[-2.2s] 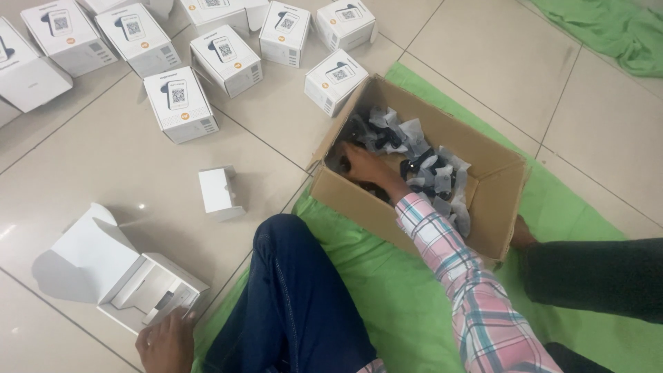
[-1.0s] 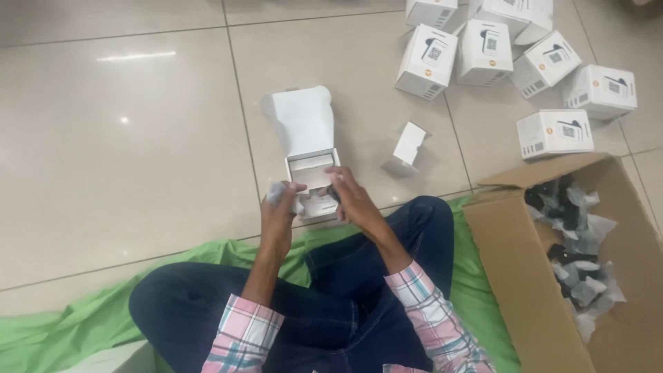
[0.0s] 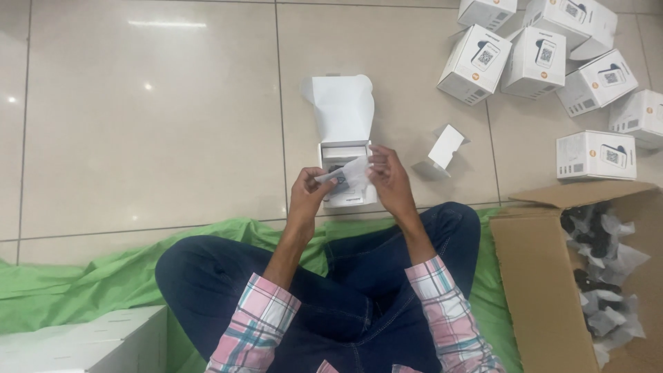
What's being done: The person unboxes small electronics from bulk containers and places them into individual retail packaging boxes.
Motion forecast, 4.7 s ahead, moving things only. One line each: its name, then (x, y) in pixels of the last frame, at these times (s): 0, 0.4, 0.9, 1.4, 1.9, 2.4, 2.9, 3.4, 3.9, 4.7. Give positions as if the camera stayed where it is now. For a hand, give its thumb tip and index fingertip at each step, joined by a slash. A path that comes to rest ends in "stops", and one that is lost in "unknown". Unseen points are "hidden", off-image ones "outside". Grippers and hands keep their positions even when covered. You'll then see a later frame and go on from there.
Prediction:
plastic-wrapped charger: (343, 177) (343, 175) (344, 188) (352, 190) (345, 180) (342, 176) (341, 172) (338, 173) (344, 175) (344, 175)
left hand: (334, 181)/(326, 171) (346, 188)/(334, 159) (350, 197)/(340, 184) (351, 200)/(329, 178) (342, 208)/(337, 204) (344, 212)/(335, 210) (343, 212)/(334, 212) (342, 211)/(333, 196) (341, 212)/(332, 194) (344, 200)/(345, 189)
right hand: (365, 174)/(368, 149) (346, 187)/(351, 155) (348, 207)/(353, 174) (358, 206)/(362, 184) (351, 193)/(353, 172) (350, 186)/(347, 165) (349, 182)/(347, 162) (345, 179)/(346, 167) (359, 181)/(363, 163) (451, 164)/(454, 140)

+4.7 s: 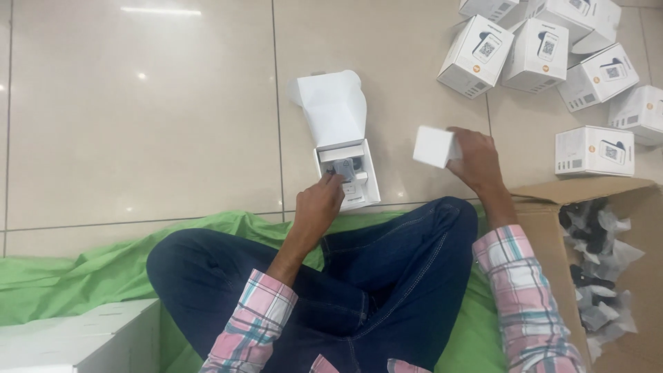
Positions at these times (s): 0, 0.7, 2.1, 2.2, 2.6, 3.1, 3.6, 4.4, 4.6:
white retail box: (347, 174) (340, 178) (342, 177) (340, 178) (334, 181) (336, 184) stops
white cardboard insert: (435, 147) (339, 186) (346, 174) (343, 174) (335, 176) (336, 174) hidden hidden hidden
left hand: (338, 193)/(339, 182) (322, 173)/(328, 166) (323, 156)/(319, 140) (316, 159)/(296, 141) (318, 160)/(310, 147) (320, 164)/(315, 148) (325, 194)/(319, 158) (316, 189)/(314, 161) (310, 184)/(310, 150)
right hand: (445, 159)/(449, 135) (361, 196)/(354, 193) (345, 154)/(349, 144) (347, 159)/(354, 146) (341, 199)/(333, 182) (341, 191)/(333, 181) (361, 211)/(373, 209) (366, 186)/(370, 148) (366, 183)/(366, 151)

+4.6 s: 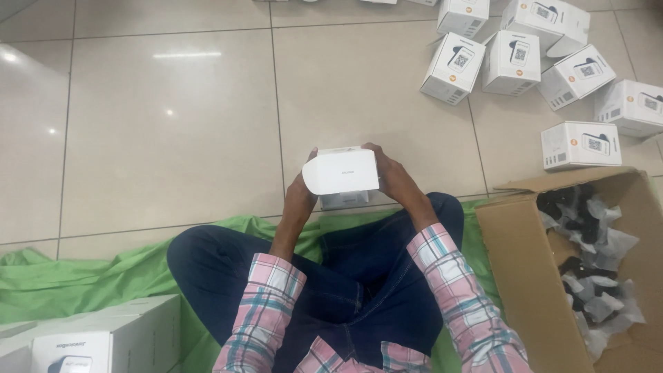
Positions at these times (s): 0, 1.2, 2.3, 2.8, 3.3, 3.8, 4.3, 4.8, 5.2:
white retail box: (344, 176) (343, 163) (341, 161) (343, 154) (343, 172) (179, 299) outside outside hidden
left hand: (317, 180)/(314, 149) (327, 178)/(325, 157) (328, 199)/(312, 173) (322, 155)/(299, 139) (327, 190)/(312, 178) (225, 341)/(168, 337) outside outside (310, 221)/(306, 199)
right hand: (367, 177)/(365, 147) (356, 182)/(353, 158) (366, 191)/(376, 170) (376, 174)/(378, 166) (373, 180)/(370, 168) (252, 248)/(240, 226) outside/(69, 366) (223, 288)/(200, 261) (430, 154)/(440, 136)

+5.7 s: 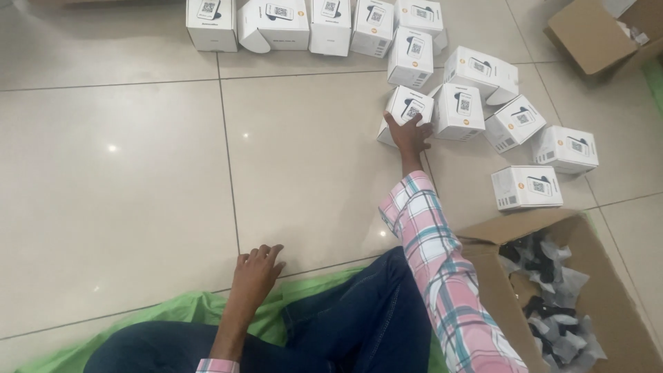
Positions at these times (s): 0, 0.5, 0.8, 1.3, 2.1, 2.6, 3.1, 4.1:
white retail box: (406, 117) (318, 192) (313, 223) (308, 217) (324, 241) (318, 247) (317, 242) (309, 244)
white cardboard insert: hidden hidden hidden hidden hidden (316, 241) (316, 241) (302, 238)
left hand: (283, 265)/(279, 247) (289, 255)/(270, 223) (299, 282)/(294, 232) (310, 261)/(322, 236) (326, 239)/(319, 232) (284, 166)/(285, 150) (295, 185)/(295, 154) (296, 275)/(274, 236)
right hand: (384, 117)/(422, 114) (358, 198)/(333, 180) (344, 224)/(309, 214) (352, 260)/(362, 239) (311, 272)/(322, 249) (312, 275)/(323, 252) (311, 272)/(320, 251) (314, 257)/(290, 221)

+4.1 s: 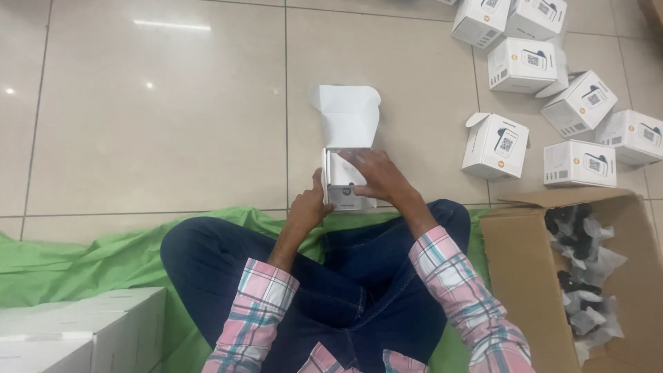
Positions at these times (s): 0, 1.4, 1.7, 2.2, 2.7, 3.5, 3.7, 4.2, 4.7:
white retail box: (350, 179) (337, 164) (325, 166) (317, 167) (323, 171) (337, 169) (346, 169) (351, 173) (351, 173)
white cardboard insert: (347, 170) (422, 157) stops
plastic-wrapped charger: hidden hidden hidden hidden hidden (571, 222) (617, 230) (385, 203) (311, 165)
coiled black cable: hidden hidden hidden hidden (646, 253) (612, 236) outside (450, 208) (350, 161)
left hand: (333, 207)/(316, 167) (350, 201)/(344, 189) (336, 198)/(334, 188) (326, 199)/(323, 191) (334, 204)/(330, 195) (347, 205)/(345, 191) (359, 204)/(356, 188) (374, 209)/(379, 201) (318, 170)/(313, 163)
right hand: (356, 190)/(340, 151) (578, 234)/(578, 225) (542, 224)/(551, 219) (532, 210)/(559, 206) (633, 242)/(615, 237) (558, 231)/(584, 222) (602, 235)/(636, 233) (395, 217)/(416, 183) (355, 178)/(347, 146)

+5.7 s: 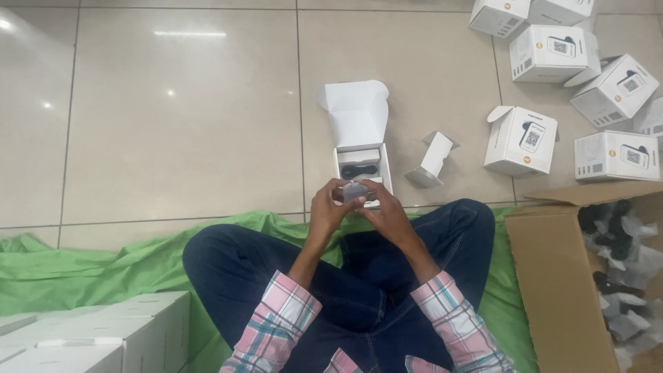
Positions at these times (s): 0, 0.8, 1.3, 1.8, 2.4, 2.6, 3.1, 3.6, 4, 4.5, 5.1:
white retail box: (363, 174) (359, 182) (359, 182) (358, 182) (353, 181) (354, 180) (348, 178) (353, 176) (356, 175) (354, 180) (346, 180)
white cardboard insert: (434, 157) (434, 157) (434, 157) (434, 157) (434, 157) (434, 157) (434, 157) (431, 162) (433, 172) (357, 189) (345, 175)
plastic-wrapped charger: (354, 192) (373, 175) (361, 179) (358, 177) (351, 175) (352, 173) (349, 172) (351, 172) (353, 171) hidden hidden
left hand: (363, 200)/(349, 186) (351, 209)/(349, 206) (355, 213)/(349, 198) (356, 214)/(349, 197) (355, 215)/(353, 206) (359, 215)/(360, 214) (353, 212)/(350, 205) (354, 209)/(353, 200) (377, 203)/(359, 161) (341, 181)/(339, 180) (330, 156)/(330, 162)
right hand: (356, 210)/(360, 181) (376, 187)/(386, 165) (364, 193)/(367, 172) (361, 188)/(360, 169) (355, 184)/(353, 166) (356, 182)/(356, 169) (358, 184)/(359, 169) (421, 179)/(436, 133) (471, 166)/(438, 162) (402, 184)/(375, 188) (359, 145)/(353, 150)

